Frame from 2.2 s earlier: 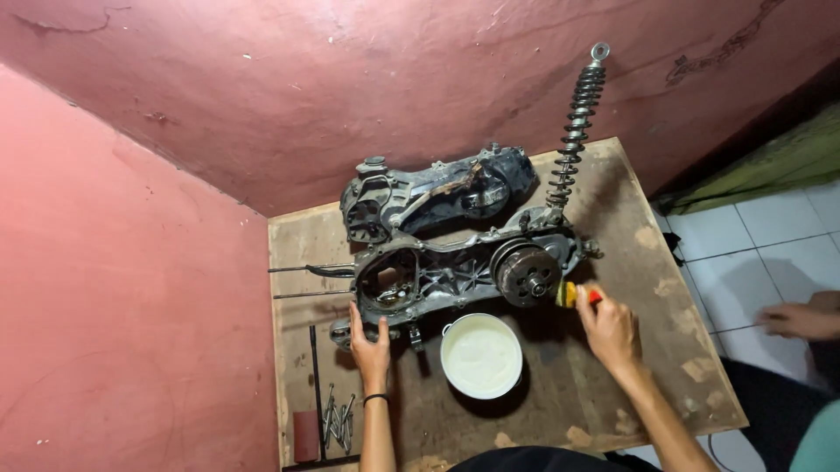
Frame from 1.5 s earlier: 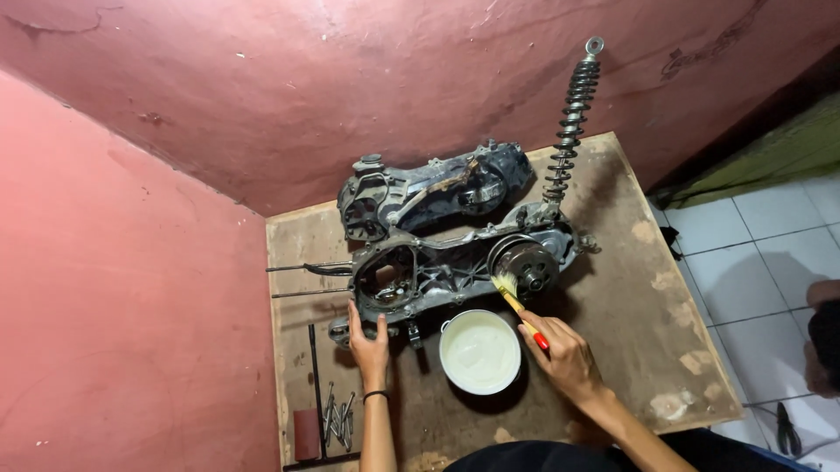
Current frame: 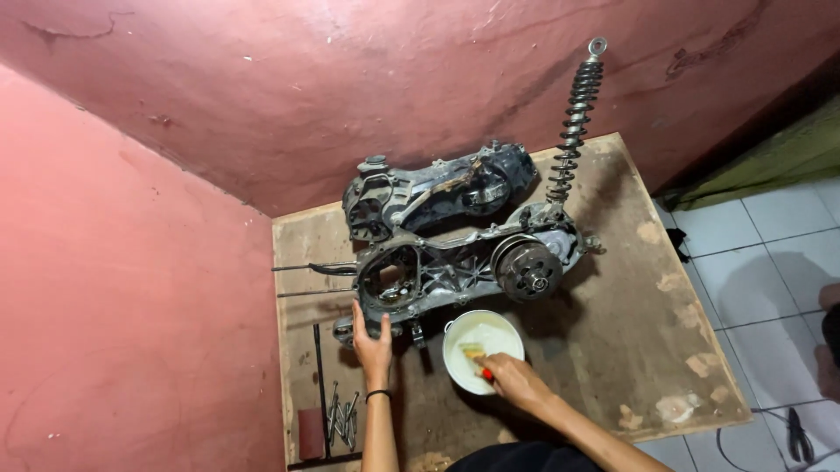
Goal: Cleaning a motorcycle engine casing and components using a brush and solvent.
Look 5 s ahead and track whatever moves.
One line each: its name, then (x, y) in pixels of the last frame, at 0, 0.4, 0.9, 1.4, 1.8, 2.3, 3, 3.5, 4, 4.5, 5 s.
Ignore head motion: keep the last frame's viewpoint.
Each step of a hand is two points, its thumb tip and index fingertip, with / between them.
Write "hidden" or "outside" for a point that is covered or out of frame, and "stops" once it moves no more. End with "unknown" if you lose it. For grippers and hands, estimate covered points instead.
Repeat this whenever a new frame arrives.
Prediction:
yellow paintbrush with red handle tip: (478, 361) (499, 336) (503, 342) (502, 342) (504, 323) (472, 289) (453, 279) (484, 281) (458, 301) (419, 294) (403, 293)
right hand: (490, 369)/(479, 355) (502, 340)/(501, 333) (512, 331)/(506, 337) (514, 331)/(506, 337) (525, 318)/(511, 322) (477, 303)/(478, 286) (455, 295)/(454, 276) (485, 297)/(488, 282) (463, 299)/(462, 301) (430, 301)/(428, 290) (401, 294)/(402, 288)

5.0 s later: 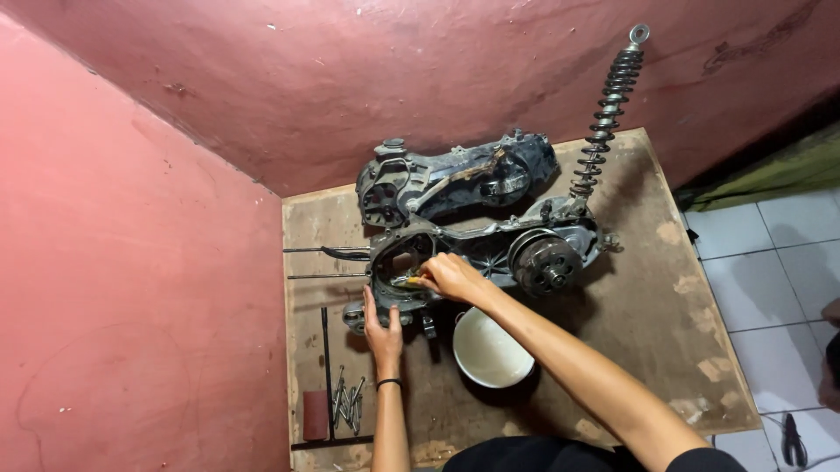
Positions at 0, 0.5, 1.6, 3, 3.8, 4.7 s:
yellow paintbrush with red handle tip: (419, 279) (412, 274) (429, 260) (406, 279) (418, 268) (399, 282)
left hand: (394, 306)/(365, 285) (394, 307)/(365, 287) (393, 305)/(364, 285) (388, 307)/(367, 285) (378, 309)/(367, 286) (372, 311)/(367, 286)
right hand: (417, 281)/(418, 274) (417, 271)/(417, 269) (430, 274)/(435, 270) (414, 296)/(409, 289) (428, 286)/(428, 287) (410, 285)/(411, 286)

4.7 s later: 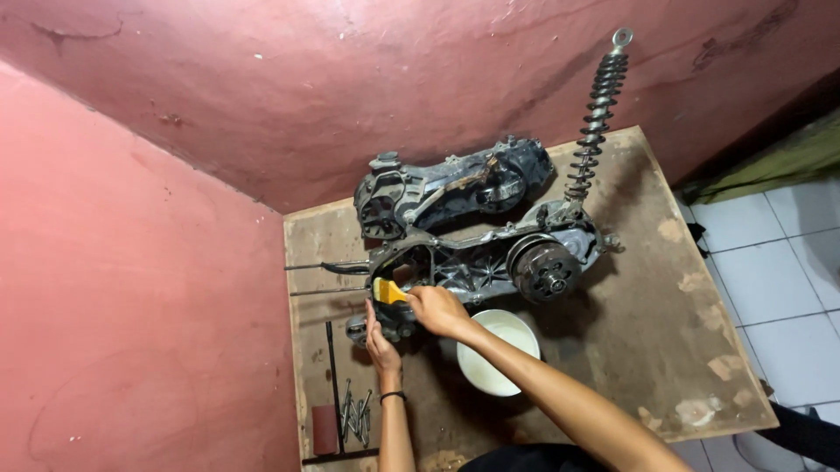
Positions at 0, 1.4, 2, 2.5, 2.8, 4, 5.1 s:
yellow paintbrush with red handle tip: (398, 294) (425, 296) (413, 307) (404, 284) (417, 276) (410, 294) (405, 288)
right hand: (408, 296)/(410, 297) (437, 300)/(442, 302) (433, 315)/(425, 302) (430, 291)/(412, 280) (442, 288)/(440, 285) (425, 304)/(416, 294) (428, 306)/(413, 287)

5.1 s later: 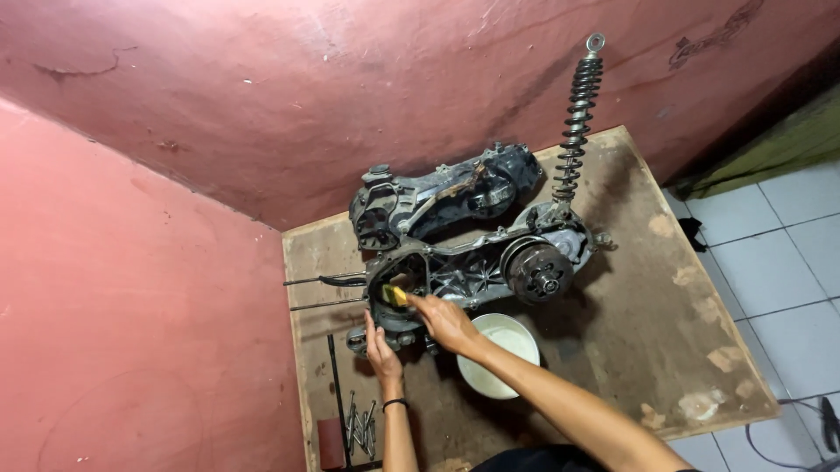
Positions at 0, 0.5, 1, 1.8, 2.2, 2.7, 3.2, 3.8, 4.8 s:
yellow paintbrush with red handle tip: (403, 298) (403, 300) (429, 269) (423, 274) (399, 313) (344, 284) (354, 278) (490, 313) (514, 339)
right hand: (426, 315)/(411, 296) (419, 310)/(407, 300) (451, 289)/(439, 270) (430, 307)/(430, 284) (409, 325)/(414, 320) (368, 298)/(354, 279) (365, 290)/(354, 275) (520, 321)/(508, 316) (513, 343)/(521, 338)

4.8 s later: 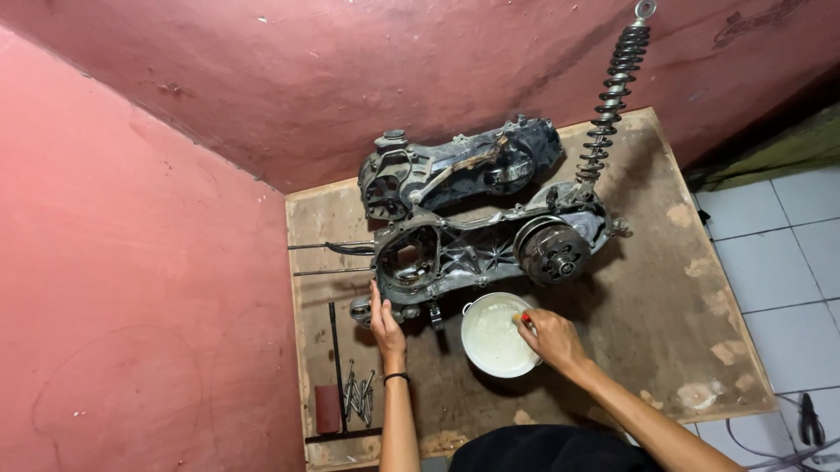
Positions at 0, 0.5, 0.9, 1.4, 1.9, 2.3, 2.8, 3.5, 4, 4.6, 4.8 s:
yellow paintbrush with red handle tip: (520, 319) (504, 319) (517, 321) (507, 340) (443, 268) (409, 276) (442, 271) (506, 283) (504, 284) (477, 277) (524, 275)
right hand: (519, 322)/(527, 318) (512, 319)/(517, 317) (526, 316)/(528, 317) (517, 331)/(520, 332) (454, 267)/(450, 259) (412, 285)/(409, 271) (445, 277)/(448, 273) (506, 297)/(508, 279) (503, 314)/(497, 289) (483, 277)/(480, 276) (520, 283)/(524, 274)

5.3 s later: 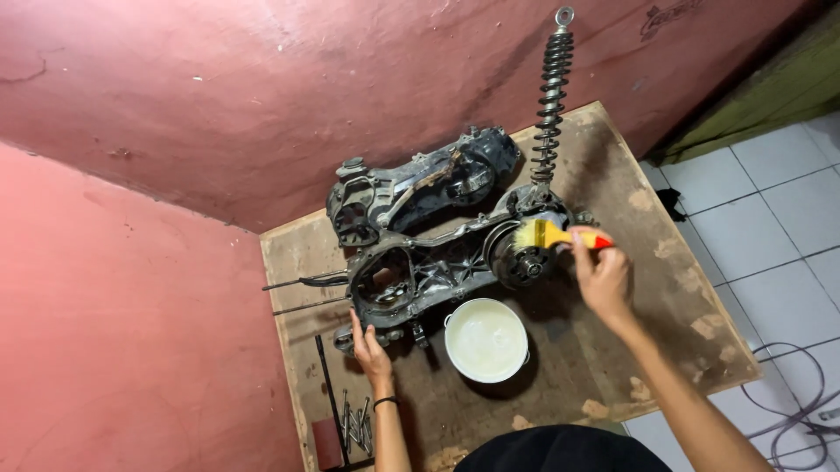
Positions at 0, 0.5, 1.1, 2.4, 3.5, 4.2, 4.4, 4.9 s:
yellow paintbrush with red handle tip: (562, 236) (555, 224) (556, 234) (591, 242) (557, 288) (489, 302) (562, 286) (546, 311)
right hand: (577, 237)/(575, 232) (564, 235)/(557, 220) (575, 256)/(561, 234) (595, 255)/(598, 241) (556, 290)/(554, 283) (503, 315)/(499, 301) (564, 315)/(566, 292) (564, 329)/(562, 309)

